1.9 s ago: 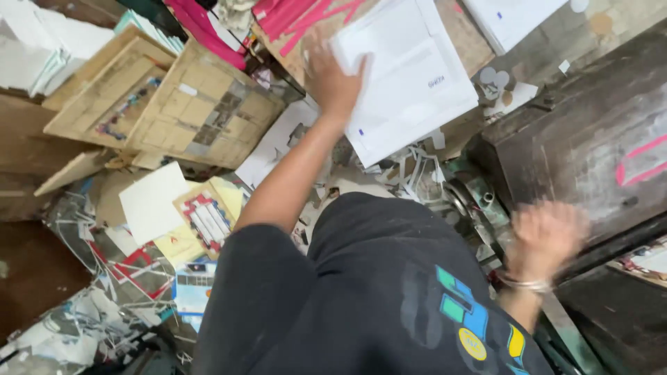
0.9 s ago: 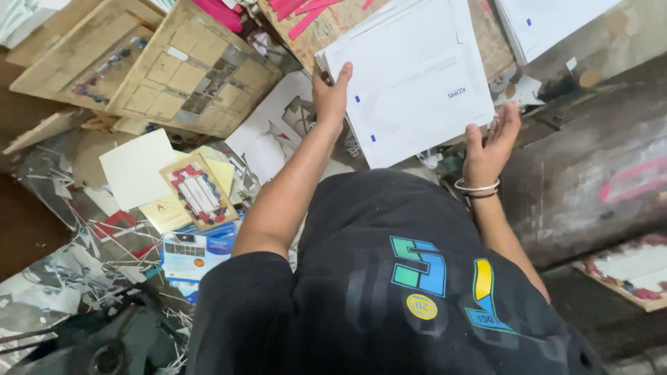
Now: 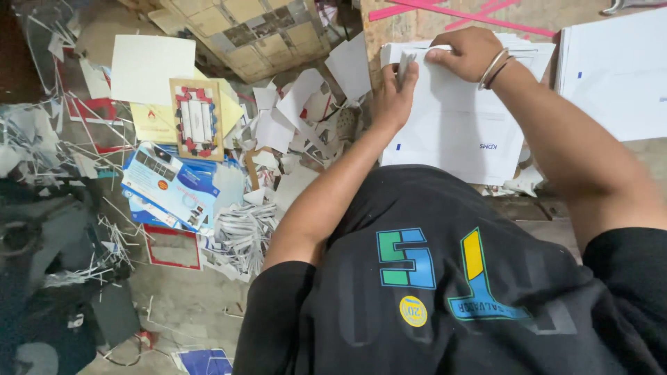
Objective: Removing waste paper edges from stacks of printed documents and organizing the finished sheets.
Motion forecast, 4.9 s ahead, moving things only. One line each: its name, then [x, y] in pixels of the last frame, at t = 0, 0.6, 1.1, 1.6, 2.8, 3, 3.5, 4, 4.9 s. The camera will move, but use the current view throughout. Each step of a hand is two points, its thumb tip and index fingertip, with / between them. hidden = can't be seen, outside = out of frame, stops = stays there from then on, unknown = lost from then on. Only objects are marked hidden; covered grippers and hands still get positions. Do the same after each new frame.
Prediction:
stack of white and blue printed sheets: [456, 117] [468, 123] [480, 133] [502, 132] [498, 126] [490, 122] [501, 134] [504, 130] [486, 198]
left hand: [418, 68]/[401, 67] [426, 68]/[429, 81] [435, 113]/[441, 102] [476, 110]/[462, 33] [487, 128]/[461, 84] [509, 124]/[506, 71] [507, 117]/[529, 52] [499, 134]/[509, 90] [476, 176]/[496, 149]
right hand: [430, 58]/[431, 49] [451, 65]/[458, 62] [459, 101]/[461, 91] [472, 86]/[477, 92] [594, 123]/[559, 87] [557, 103]/[548, 97] [559, 97]/[564, 84] [587, 83]/[559, 80] [564, 203]/[575, 202]

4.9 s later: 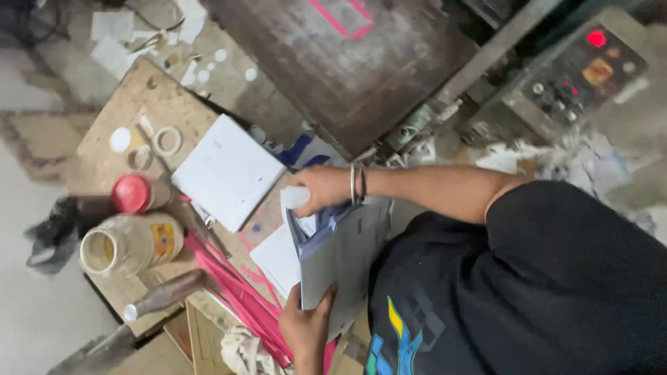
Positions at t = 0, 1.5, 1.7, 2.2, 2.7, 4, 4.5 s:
stack of white and blue printed sheets: [339, 255] [546, 171] [569, 162] [556, 185] [574, 195] [589, 182] [562, 197]
bunch of white waste paper strips: hidden [552, 132] [569, 114] [544, 139] [536, 130] [572, 101] [572, 99]
left hand: [331, 288]/[310, 282] [566, 201]/[524, 176] [574, 192]/[536, 163] [574, 210]/[540, 186] [597, 247]/[563, 222] [583, 255]/[546, 221] [541, 288]/[494, 268]
right hand: [300, 217]/[295, 197] [600, 167]/[576, 150] [627, 169]/[594, 149] [616, 180]/[570, 172] [611, 166]/[557, 124] [598, 118]/[591, 105] [633, 89]/[604, 77]

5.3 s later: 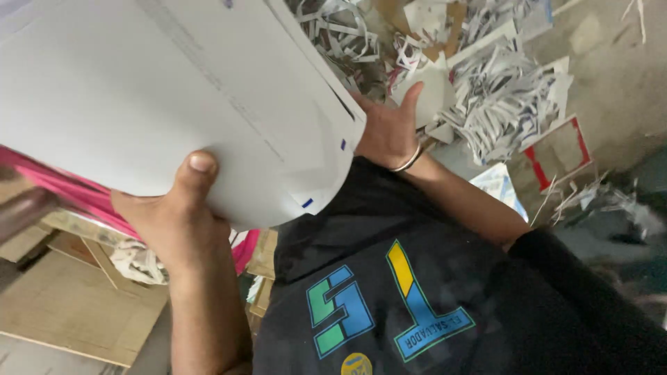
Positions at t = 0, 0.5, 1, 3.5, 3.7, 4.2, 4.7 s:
stack of white and blue printed sheets: [188, 104] [326, 83] [577, 59] outside outside outside [576, 126]
left hand: [198, 149]/[169, 125] [331, 158]/[274, 121] [569, 99]/[542, 55] outside outside outside [574, 120]/[572, 99]
right hand: [429, 86]/[336, 88] [428, 84]/[405, 84] unknown

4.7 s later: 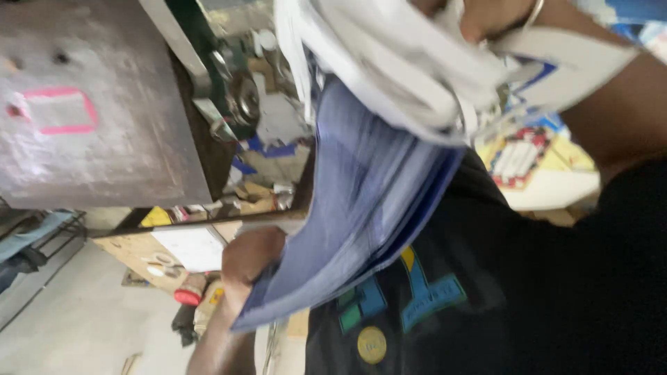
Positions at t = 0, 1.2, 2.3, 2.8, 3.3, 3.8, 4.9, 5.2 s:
stack of white and blue printed sheets: [360, 198] [378, 188] [400, 242] [408, 312] [419, 271] [355, 255] [298, 299] [306, 281]
bunch of white waste paper strips: hidden outside [434, 13] [393, 114] [423, 111] [351, 105] [268, 224] [281, 177]
left hand: [294, 263]/[286, 248] [333, 332]/[296, 287] [345, 368]/[319, 317] [356, 374]/[335, 329] [372, 363]/[352, 320] [352, 351]/[326, 318] [298, 349]/[274, 327] [306, 360]/[275, 340]

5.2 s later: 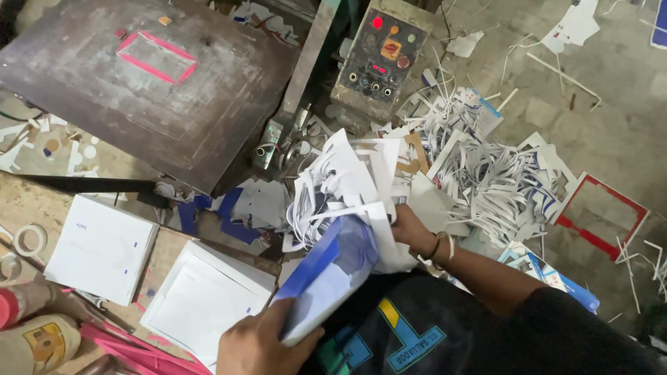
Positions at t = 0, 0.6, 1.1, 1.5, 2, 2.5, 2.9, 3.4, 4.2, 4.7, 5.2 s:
stack of white and blue printed sheets: [328, 271] [324, 277] [310, 296] [293, 339] [293, 320] [328, 261] [374, 243] [394, 226] [481, 230] [521, 227] [500, 219]
bunch of white waste paper strips: [344, 187] [324, 197] [311, 205] [291, 210] [318, 213] [387, 174] [397, 156] [396, 152] [456, 148] [484, 142] [474, 143]
left hand: [320, 329]/[294, 290] [324, 329]/[296, 295] [307, 351]/[279, 320] outside outside/[260, 357] [296, 321]/[280, 284] [352, 283]/[330, 245] [386, 272]/[355, 238] [464, 286]/[439, 247] [474, 291]/[461, 235] [478, 283]/[456, 237]
right hand: [371, 229]/[367, 216] [355, 228]/[346, 216] [340, 236]/[332, 222] [351, 244]/[326, 230] [398, 270]/[376, 228] [455, 171]/[453, 152] [414, 229]/[404, 184] [406, 206]/[395, 192] [471, 205]/[467, 194] [529, 210]/[535, 205] [492, 196]/[476, 195]

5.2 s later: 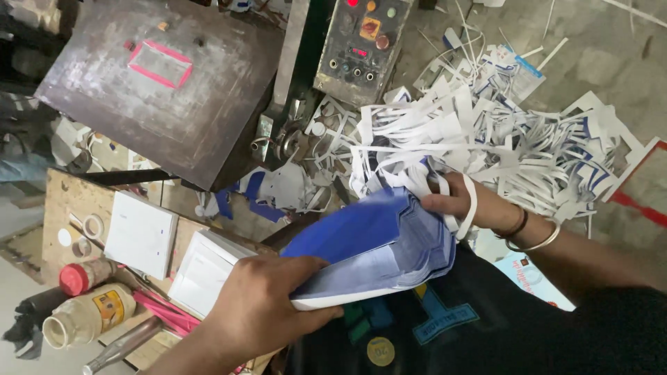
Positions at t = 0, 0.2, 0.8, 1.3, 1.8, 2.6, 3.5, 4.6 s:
stack of white and blue printed sheets: [373, 250] [373, 258] [368, 225] [332, 205] [212, 311] [208, 288] [213, 285] [216, 290]
bunch of white waste paper strips: [417, 146] [420, 151] [457, 137] [423, 105] [259, 207] [249, 232] [259, 237] [265, 243]
left hand: [332, 315]/[322, 269] [330, 315]/[321, 270] [330, 300]/[323, 253] [283, 261]/[266, 232] [204, 327]/[198, 311] [229, 275]/[205, 269] stops
right hand: [427, 205]/[425, 199] [431, 219]/[424, 196] [437, 184]/[426, 182] [409, 170]/[401, 154] [286, 236]/[288, 241] [248, 243]/[258, 251] [261, 265]/[267, 254] [254, 273]/[272, 262]

